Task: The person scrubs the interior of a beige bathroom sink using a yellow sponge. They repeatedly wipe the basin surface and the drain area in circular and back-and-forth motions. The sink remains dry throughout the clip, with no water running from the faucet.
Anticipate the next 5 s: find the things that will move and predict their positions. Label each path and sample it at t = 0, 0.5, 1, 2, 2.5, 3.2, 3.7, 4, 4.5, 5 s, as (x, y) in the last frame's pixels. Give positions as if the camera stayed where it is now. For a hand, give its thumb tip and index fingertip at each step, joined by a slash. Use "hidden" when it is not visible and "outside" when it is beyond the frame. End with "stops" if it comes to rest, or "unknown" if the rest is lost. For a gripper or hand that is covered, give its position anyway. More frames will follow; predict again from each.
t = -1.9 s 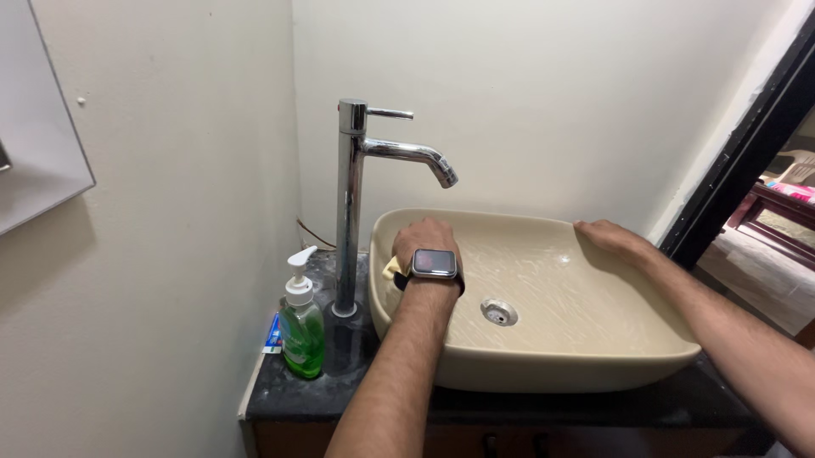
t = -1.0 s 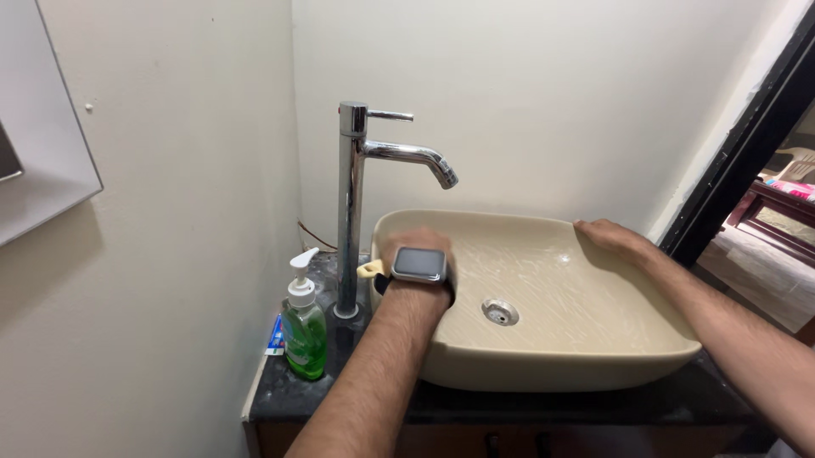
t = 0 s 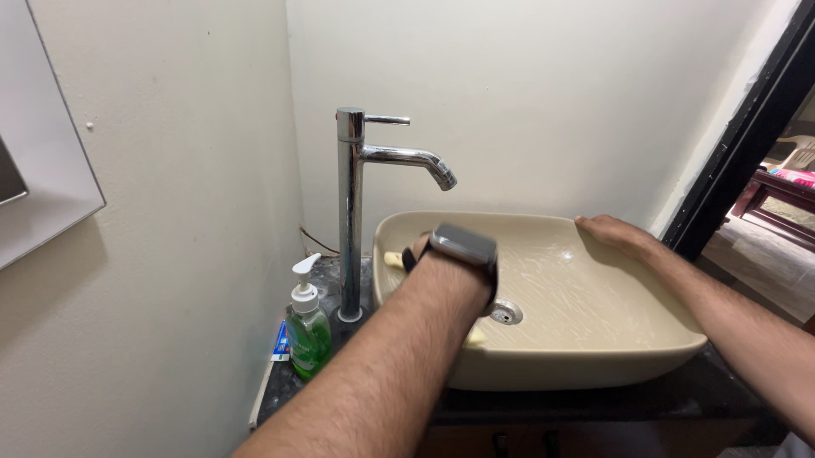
yellow scrub brush: (472, 336) (414, 280) (419, 273) hidden hidden (417, 260) (424, 242) (531, 281) (525, 275) (551, 274)
left hand: (452, 311)/(441, 292) (430, 278)/(422, 269) (429, 268)/(419, 257) (433, 253)/(434, 246) (453, 257)/(456, 246) (463, 251)/(467, 243) (470, 247)/(474, 238) (510, 274)/(516, 262) (501, 271)/(510, 260) (529, 272)/(535, 269)

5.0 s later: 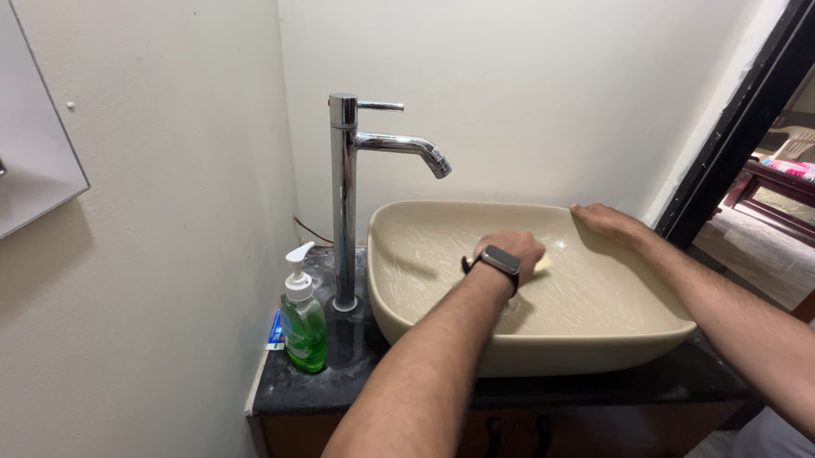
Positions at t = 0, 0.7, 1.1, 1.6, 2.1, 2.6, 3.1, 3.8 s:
yellow scrub brush: (541, 263) (591, 296) (488, 242) (489, 237) (546, 241) (488, 245) (573, 251) (491, 248)
left hand: (520, 262)/(526, 259) (570, 276)/(569, 265) (531, 250)/(534, 233) (540, 239)/(543, 233) (527, 242)/(529, 233) (533, 239)/(532, 232) (556, 242)/(560, 238) (530, 252)/(518, 240)

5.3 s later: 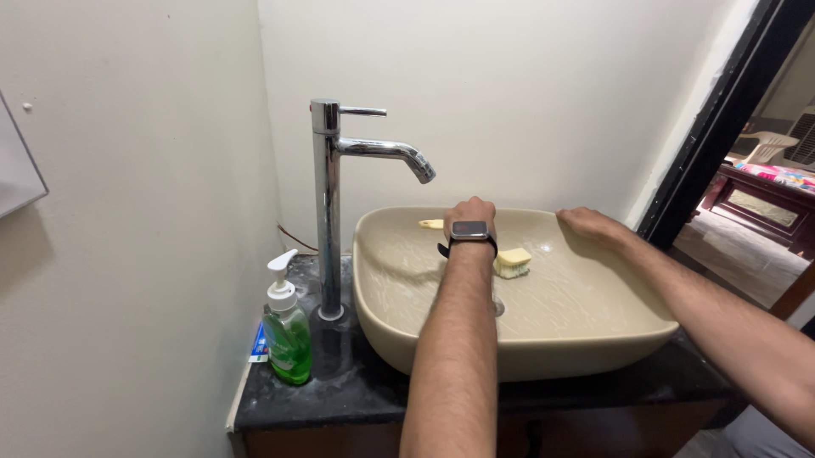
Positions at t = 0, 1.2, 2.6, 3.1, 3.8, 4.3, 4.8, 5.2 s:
yellow scrub brush: (508, 260) (510, 243) (379, 239) (405, 268) (449, 317) (369, 310) (401, 281) (422, 262)
left hand: (479, 226)/(483, 218) (477, 225)/(480, 213) (413, 235)/(414, 229) (414, 260)/(411, 254) (420, 265)/(409, 263) (416, 296)/(405, 290) (426, 291)/(412, 286) (424, 264)/(420, 256)
right hand: (562, 212)/(560, 221) (559, 212)/(557, 221) (557, 211)/(556, 220) (556, 212)/(556, 220) (506, 169)/(510, 177) (391, 109)/(373, 108) (422, 132)/(402, 115) (515, 181)/(514, 181)

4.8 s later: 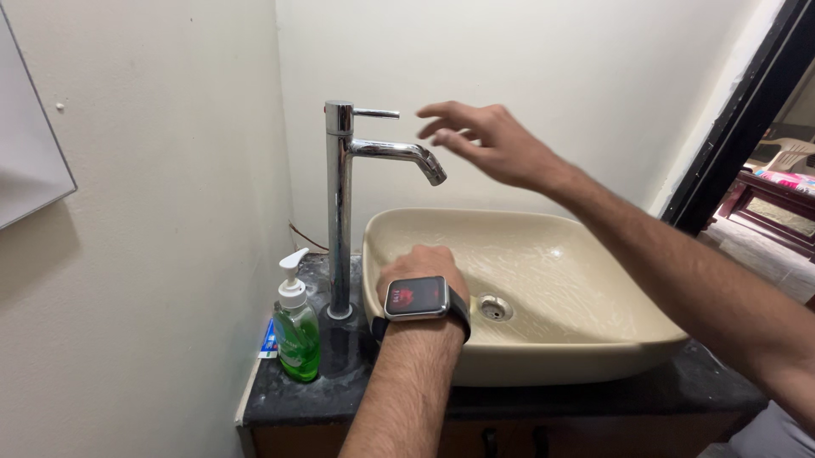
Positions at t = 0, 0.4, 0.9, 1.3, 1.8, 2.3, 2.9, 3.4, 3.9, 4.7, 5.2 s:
yellow scrub brush: (414, 281) (435, 263) (457, 244) (429, 238) (421, 243) (592, 264) (480, 320) (410, 265) (406, 303) (489, 320) (497, 325)
left hand: (440, 291)/(426, 286) (438, 265)/(434, 258) (446, 271)/(449, 268) (436, 273)/(433, 267) (447, 263)/(438, 259) (576, 258)/(577, 248) (462, 284)/(446, 270) (444, 253)/(432, 249) (447, 282)/(430, 265) (464, 293)/(446, 271) (471, 286)/(463, 265)
right hand: (440, 134)/(420, 117) (529, 185)/(527, 185) (538, 191)/(535, 194) (558, 211)/(557, 214) (569, 215)/(562, 224) (580, 218)/(562, 221) (574, 217)/(558, 223) (572, 223)/(558, 222) (573, 224)/(560, 224) (564, 217)/(560, 225) (562, 215)/(559, 226)

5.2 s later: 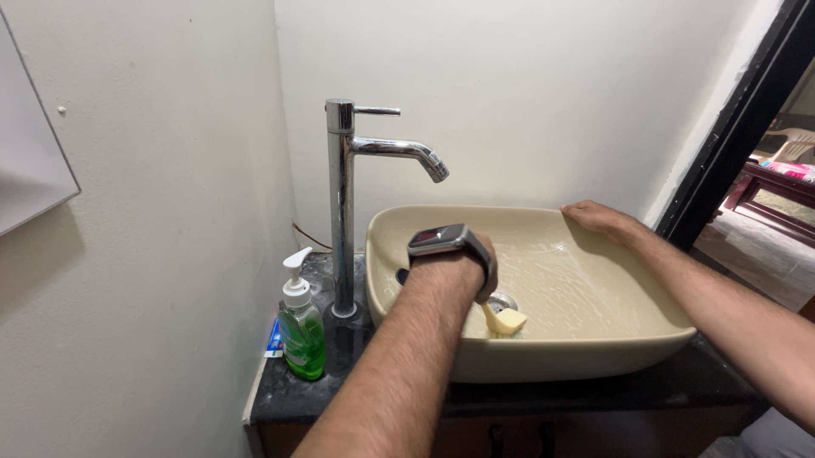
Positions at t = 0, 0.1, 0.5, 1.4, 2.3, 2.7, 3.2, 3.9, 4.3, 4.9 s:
yellow scrub brush: (500, 319) (478, 306) (488, 302) hidden hidden (561, 233) (575, 297) (591, 267) (600, 252) (568, 234)
left hand: (473, 280)/(466, 260) (458, 273)/(451, 253) (462, 252)/(456, 242) (517, 259)/(518, 247) (553, 242)/(548, 235) (549, 237)/(545, 228) (546, 283)/(536, 275) (578, 253)/(573, 246) (581, 250)/(577, 241) (572, 242)/(552, 233)

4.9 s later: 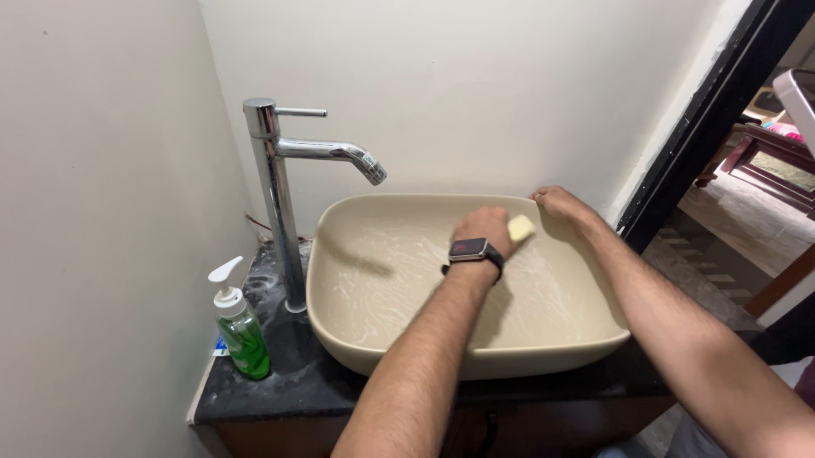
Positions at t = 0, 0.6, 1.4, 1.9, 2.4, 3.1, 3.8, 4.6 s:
yellow scrub brush: (518, 229) (416, 226) (427, 321) (432, 311) (460, 304) (494, 296) (527, 251) (515, 224)
left hand: (521, 237)/(503, 227) (401, 232)/(399, 232) (385, 302)/(378, 288) (399, 285)/(400, 276) (413, 243)/(410, 239) (468, 289)/(458, 281) (499, 249)/(496, 239) (498, 222)/(497, 218)

